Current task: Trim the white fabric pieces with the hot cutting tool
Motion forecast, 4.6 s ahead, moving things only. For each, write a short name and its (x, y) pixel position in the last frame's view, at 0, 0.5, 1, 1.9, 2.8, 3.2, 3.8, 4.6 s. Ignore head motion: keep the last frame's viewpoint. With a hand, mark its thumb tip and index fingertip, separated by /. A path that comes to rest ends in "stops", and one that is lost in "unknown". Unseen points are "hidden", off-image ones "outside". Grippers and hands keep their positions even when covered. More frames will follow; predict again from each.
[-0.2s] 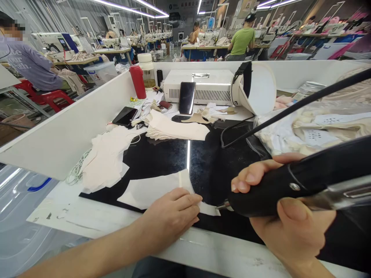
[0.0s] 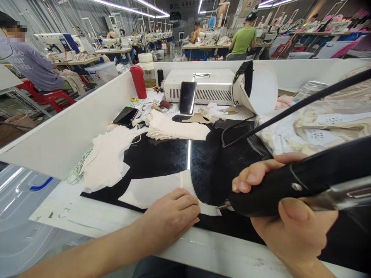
black hot cutting tool: (307, 180) (303, 175) (279, 171) (301, 188) (310, 193) (327, 141) (284, 137) (249, 137)
white fabric piece: (162, 186) (163, 189) (163, 190) (162, 190) (162, 190) (182, 187) (180, 207) (177, 204)
left hand: (201, 216)/(202, 218) (196, 219)/(202, 216) (198, 219)/(204, 214) (195, 219)/(202, 215) (195, 220)/(201, 216) (174, 198)/(185, 199) (198, 191)/(206, 177) (191, 196)/(197, 179)
right hand: (279, 190)/(277, 163) (277, 184)/(276, 160) (248, 180)/(254, 158) (276, 198)/(272, 166) (280, 204)/(276, 172) (265, 154)/(273, 141) (243, 145)/(248, 138) (218, 144)/(223, 142)

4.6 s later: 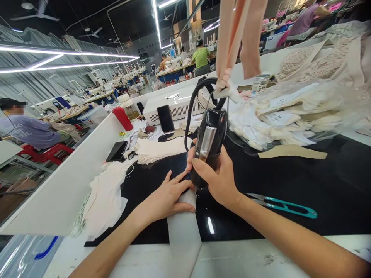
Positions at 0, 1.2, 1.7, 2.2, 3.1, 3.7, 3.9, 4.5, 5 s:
black hot cutting tool: (209, 144) (209, 143) (214, 147) (215, 148) (214, 148) (226, 168) (225, 175) (206, 152) (194, 145)
white fabric piece: (184, 225) (183, 226) (184, 229) (184, 231) (174, 226) (178, 226) (179, 228) (185, 229) (185, 229)
left hand: (195, 211)/(197, 192) (195, 214)/(192, 199) (196, 214)/(197, 197) (198, 217)/(199, 197) (176, 211)/(187, 215) (181, 192)/(190, 191) (178, 195)/(188, 195) (183, 199)/(191, 196) (185, 198)/(192, 199)
right hand: (186, 158)/(195, 153) (188, 156)/(197, 155) (191, 163)/(194, 152) (190, 164)/(195, 154) (177, 174)/(193, 159) (199, 184)/(208, 163) (203, 184)/(211, 163) (191, 155)/(204, 140) (177, 153)/(191, 140)

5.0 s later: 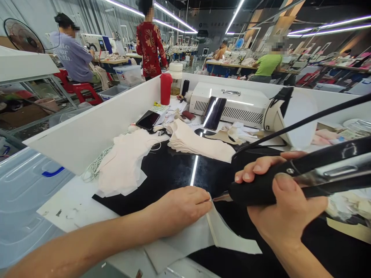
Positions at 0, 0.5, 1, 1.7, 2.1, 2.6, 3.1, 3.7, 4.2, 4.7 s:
black hot cutting tool: (307, 174) (329, 183) outside hidden hidden hidden hidden hidden hidden hidden
white fabric piece: (191, 236) (190, 236) (193, 236) (201, 231) (203, 221) (192, 212) (182, 213) (180, 213) (179, 214) (194, 230)
left hand: (203, 206)/(208, 210) (202, 208)/(207, 211) (200, 209)/(213, 215) (206, 221)/(213, 224) (205, 221)/(213, 226) (205, 226)/(218, 233) (208, 234)/(224, 245) (205, 236)/(229, 242) (208, 236)/(228, 239) (202, 210)/(211, 217)
right hand: (266, 168)/(283, 159) (278, 177)/(292, 165) (303, 189)/(313, 173) (286, 193)/(294, 179) (304, 205)/(314, 190) outside outside/(369, 218) (345, 232)/(342, 206) (310, 210)/(325, 195) (313, 207)/(320, 182)

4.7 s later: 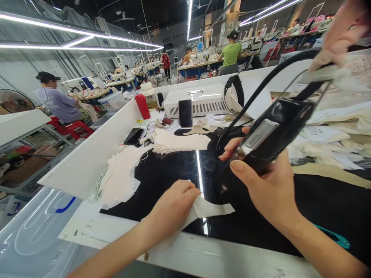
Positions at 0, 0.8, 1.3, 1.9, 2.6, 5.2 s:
black hot cutting tool: (270, 137) (308, 133) stops
white fabric piece: (190, 215) (190, 208) (184, 193) (180, 145) (180, 144) (179, 143)
white fabric piece: hidden hidden hidden hidden (131, 180) (176, 176)
left hand: (193, 196)/(202, 200) (196, 174)/(191, 175) (183, 151)/(178, 163) (164, 128)/(164, 131) (149, 139)/(147, 140) (183, 163)/(184, 168)
right hand: (226, 160)/(239, 143) (198, 182)/(196, 184) (176, 159)/(177, 159) (188, 138)/(189, 138) (193, 141)/(192, 138) unknown

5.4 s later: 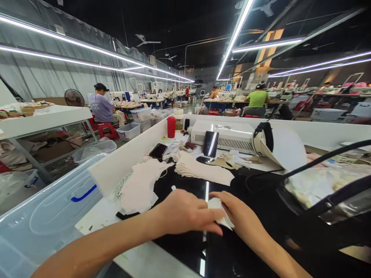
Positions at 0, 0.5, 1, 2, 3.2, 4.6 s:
black hot cutting tool: (336, 228) (336, 228) (336, 228) (336, 228) (335, 236) (326, 227)
white fabric piece: (216, 210) (207, 225) (195, 229) (195, 223) (188, 222) (188, 218)
left hand: (223, 234)/(215, 217) (211, 265)/(206, 236) (189, 242)/(184, 233) (211, 240)/(217, 244) (231, 262)/(224, 268) (229, 252)/(225, 251)
right hand: (219, 201)/(208, 199) (235, 204)/(215, 190) (227, 215)/(211, 211) (310, 224)/outside (280, 238)/(289, 211) (266, 224)/(281, 206)

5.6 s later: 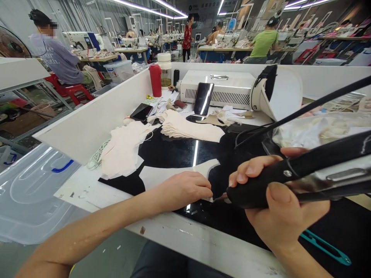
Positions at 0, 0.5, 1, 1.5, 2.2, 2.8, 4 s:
black hot cutting tool: (307, 174) (308, 172) (308, 172) (310, 171) (307, 168) (307, 168) (317, 128)
white fabric piece: (174, 174) (173, 174) (174, 174) (174, 174) (174, 173) (173, 173) (171, 190)
left hand: (206, 193)/(209, 200) (208, 196)/(210, 202) (207, 197)/(211, 201) (206, 196)/(211, 201) (208, 198)/(212, 201) (207, 197)/(212, 202) (210, 201)/(207, 200)
right hand: (263, 177)/(283, 154) (262, 177)/(284, 156) (267, 176)/(283, 154) (270, 174)/(288, 152) (263, 171)/(281, 151) (263, 171)/(283, 150) (267, 132)/(281, 133)

